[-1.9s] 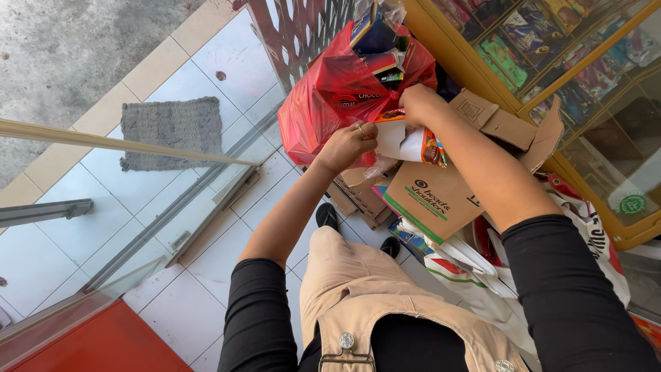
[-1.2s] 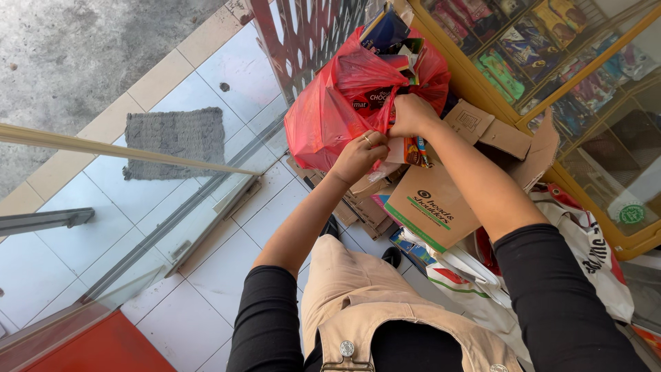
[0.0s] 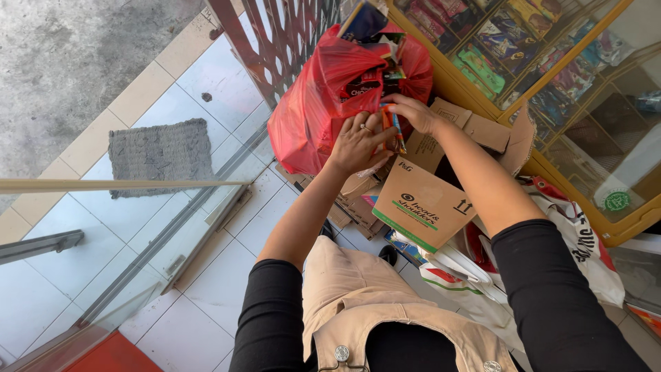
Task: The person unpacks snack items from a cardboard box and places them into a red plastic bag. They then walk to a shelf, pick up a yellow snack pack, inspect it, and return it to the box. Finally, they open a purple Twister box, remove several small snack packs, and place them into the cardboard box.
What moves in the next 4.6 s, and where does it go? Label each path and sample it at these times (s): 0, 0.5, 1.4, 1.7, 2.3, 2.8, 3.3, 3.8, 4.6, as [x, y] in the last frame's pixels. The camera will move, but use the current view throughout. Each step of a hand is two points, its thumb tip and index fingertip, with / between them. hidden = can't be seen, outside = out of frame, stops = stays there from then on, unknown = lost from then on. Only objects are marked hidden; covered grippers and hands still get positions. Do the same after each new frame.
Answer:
red plastic bag: [339, 96] [339, 92] [335, 94] [335, 95] [339, 98] [335, 101] [332, 105] [332, 108] [344, 118]
orange and white snack carton: [393, 128] [388, 113] [387, 100] [388, 100] [392, 101] [391, 112] [387, 117] [389, 147] [390, 132]
left hand: [390, 155]/[396, 131] [387, 138]/[391, 114] [371, 131]/[394, 104] [381, 118]/[394, 98] [384, 116]/[394, 100] [380, 134]/[393, 116] [382, 136]/[391, 121] [383, 152]/[399, 129] [408, 75]/[386, 85]
right hand: [386, 111]/[374, 99] [396, 132]/[395, 121] [397, 152]/[395, 150] [399, 155]/[396, 150] [404, 163]/[402, 164] [403, 108]/[405, 89] [389, 84]/[402, 96] [381, 77]/[395, 85] [387, 84]/[393, 80]

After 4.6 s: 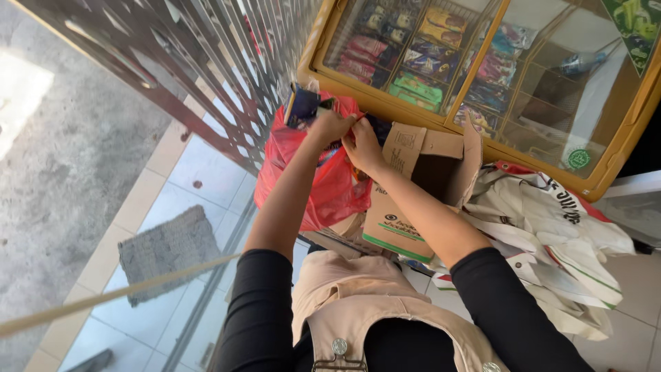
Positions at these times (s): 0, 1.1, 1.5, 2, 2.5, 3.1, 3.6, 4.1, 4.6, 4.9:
left hand: [356, 116]/[342, 129] [349, 140]/[344, 132] [340, 137]/[341, 126] [344, 141]/[347, 140] [349, 132]/[343, 124] [353, 125]/[345, 124] [351, 116]/[343, 117] [363, 117]/[349, 123] [354, 121]/[357, 115] [358, 126]/[360, 120]
right hand: [339, 130]/[343, 126] [350, 134]/[353, 128] [330, 118]/[331, 119] [337, 134]/[337, 133] [338, 147]/[344, 130] [342, 131]/[345, 130] [337, 129]/[339, 134] [342, 134]/[346, 137] [339, 125]/[337, 127] [349, 121]/[352, 115]

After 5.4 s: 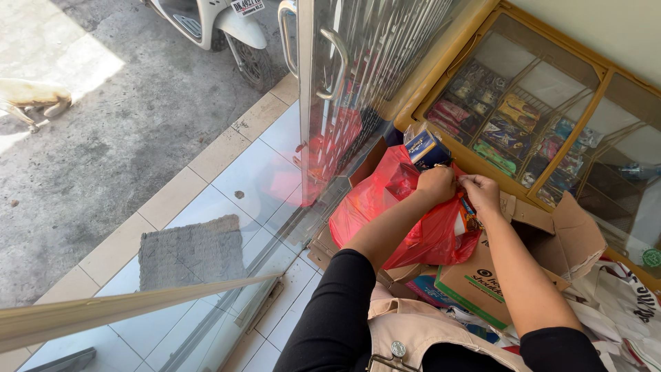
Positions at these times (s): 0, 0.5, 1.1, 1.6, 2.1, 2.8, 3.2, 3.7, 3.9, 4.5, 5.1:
red plastic bag: [405, 211] [405, 210] [407, 209] [410, 211] [447, 216] hidden hidden hidden hidden hidden hidden
left hand: [456, 183]/[451, 180] [463, 174]/[459, 174] [466, 175]/[461, 174] [447, 182]/[452, 176] [481, 215]/[490, 212] outside outside outside outside outside outside
right hand: [458, 172]/[454, 172] [459, 174]/[456, 178] [456, 179]/[461, 169] [471, 195]/[476, 185] [505, 228]/[509, 219] outside outside outside outside outside outside

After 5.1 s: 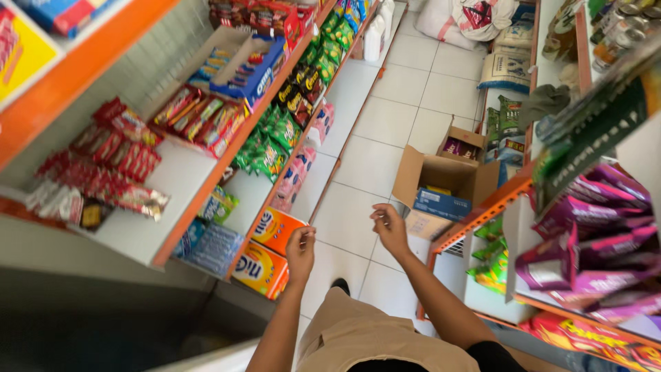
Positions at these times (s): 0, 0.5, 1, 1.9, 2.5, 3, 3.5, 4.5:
yellow and green snack pack: hidden [446, 185] [446, 185] [446, 185] [446, 185] [445, 214] [443, 217] [437, 216]
left hand: [311, 234]/[312, 231] [345, 167]/[343, 170] [380, 103]/[375, 110] [430, 94]/[431, 92] [430, 139]/[429, 141] [434, 150]/[435, 146] [419, 162]/[418, 160] [421, 167]/[418, 166]
right hand: [376, 217]/[375, 208] [405, 176]/[406, 170] [430, 135]/[432, 132] [445, 127]/[452, 127] [421, 182]/[422, 180] [437, 212]/[438, 213] [421, 196]/[426, 197] [444, 204]/[453, 203]

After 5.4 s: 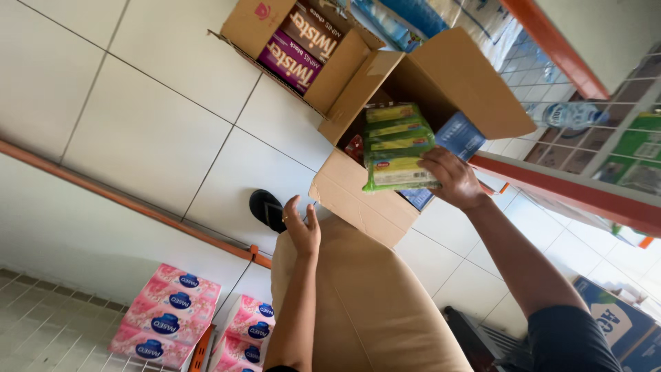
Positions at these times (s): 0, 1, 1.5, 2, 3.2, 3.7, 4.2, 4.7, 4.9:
yellow and green snack pack: [399, 148] outside outside hidden hidden hidden hidden hidden hidden
left hand: [311, 190]/[295, 180] [85, 288]/[112, 229] outside outside unknown

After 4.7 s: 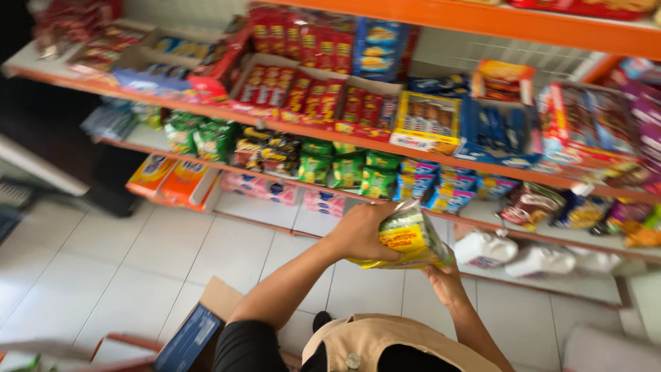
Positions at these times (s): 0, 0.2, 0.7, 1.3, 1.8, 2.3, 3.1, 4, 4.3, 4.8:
yellow and green snack pack: [405, 240] [413, 242] [422, 250] [413, 249] [429, 266] [448, 258] [459, 252] [441, 266] [424, 265] [394, 251]
left hand: [397, 255]/[399, 213] [409, 261]/[415, 216] [424, 266]/[427, 228] [415, 214]/[424, 207] [416, 227]/[423, 226] [443, 201]/[451, 218] [448, 218]/[453, 228] [416, 245]/[427, 253] [395, 248]/[407, 255] [356, 254]/[350, 247]
right hand: [427, 266]/[436, 241] [436, 274]/[469, 243] [422, 280]/[425, 250] [423, 269]/[425, 244] [439, 281]/[443, 254] [445, 277]/[457, 245] [486, 250]/[495, 241] [471, 257]/[469, 256] [454, 252]/[453, 251] [423, 235]/[424, 236]

